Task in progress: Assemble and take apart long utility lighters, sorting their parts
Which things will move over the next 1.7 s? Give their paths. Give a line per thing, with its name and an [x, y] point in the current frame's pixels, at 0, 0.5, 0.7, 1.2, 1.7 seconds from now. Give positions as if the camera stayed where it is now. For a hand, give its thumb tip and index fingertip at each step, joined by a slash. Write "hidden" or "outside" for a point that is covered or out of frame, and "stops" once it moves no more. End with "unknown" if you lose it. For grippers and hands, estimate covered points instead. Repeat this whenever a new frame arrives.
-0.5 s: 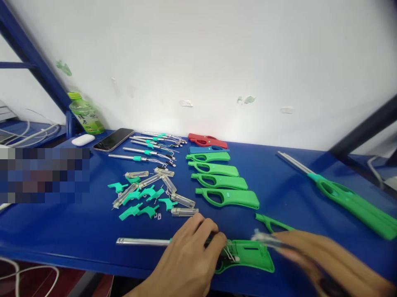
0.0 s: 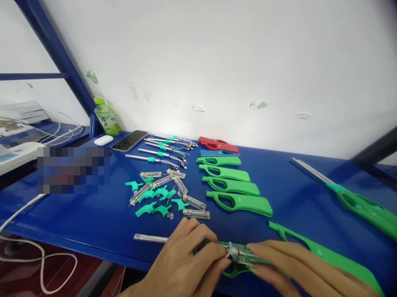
clear plastic fuel cartridge: [244, 254] [200, 250] [200, 229] [194, 227] [194, 227]
left hand: [220, 251]/[229, 258] [161, 248]/[178, 260] [151, 225]/[161, 228] [151, 228]/[165, 221] [184, 251]/[199, 245]

